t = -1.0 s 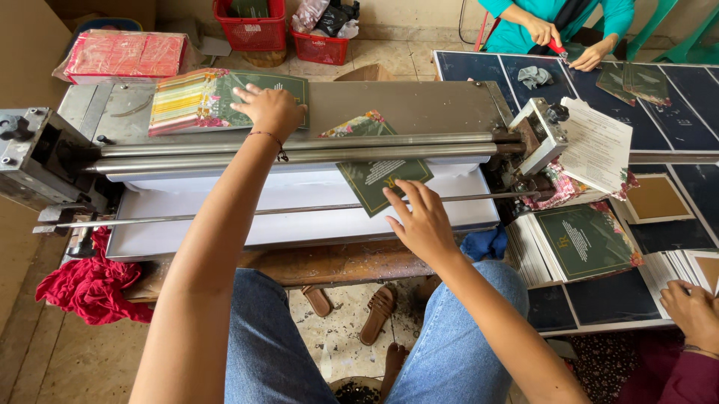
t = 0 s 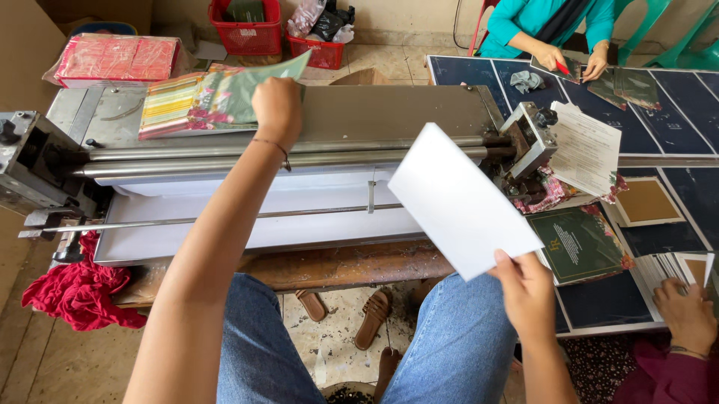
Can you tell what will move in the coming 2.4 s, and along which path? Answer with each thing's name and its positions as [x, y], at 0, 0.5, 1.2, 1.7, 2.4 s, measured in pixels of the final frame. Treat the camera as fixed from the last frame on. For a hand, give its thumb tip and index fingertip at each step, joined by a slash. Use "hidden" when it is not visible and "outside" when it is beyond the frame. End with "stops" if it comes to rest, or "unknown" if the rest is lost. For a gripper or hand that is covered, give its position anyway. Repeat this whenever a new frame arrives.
green floral invitation card with white back: [461, 202] [468, 260] [444, 283] [432, 277] [530, 249]
green floral invitation card with white back: [249, 92] [350, 106] [362, 157] [366, 196] [555, 209]
left hand: [284, 97]/[295, 96] [381, 126]/[364, 116] [385, 209]/[388, 184] [380, 241]/[389, 222] [366, 151]/[345, 117]
right hand: [500, 261]/[498, 251] [510, 306]/[502, 281] [475, 313]/[467, 288] [454, 304]/[444, 280] [599, 254]/[619, 217]

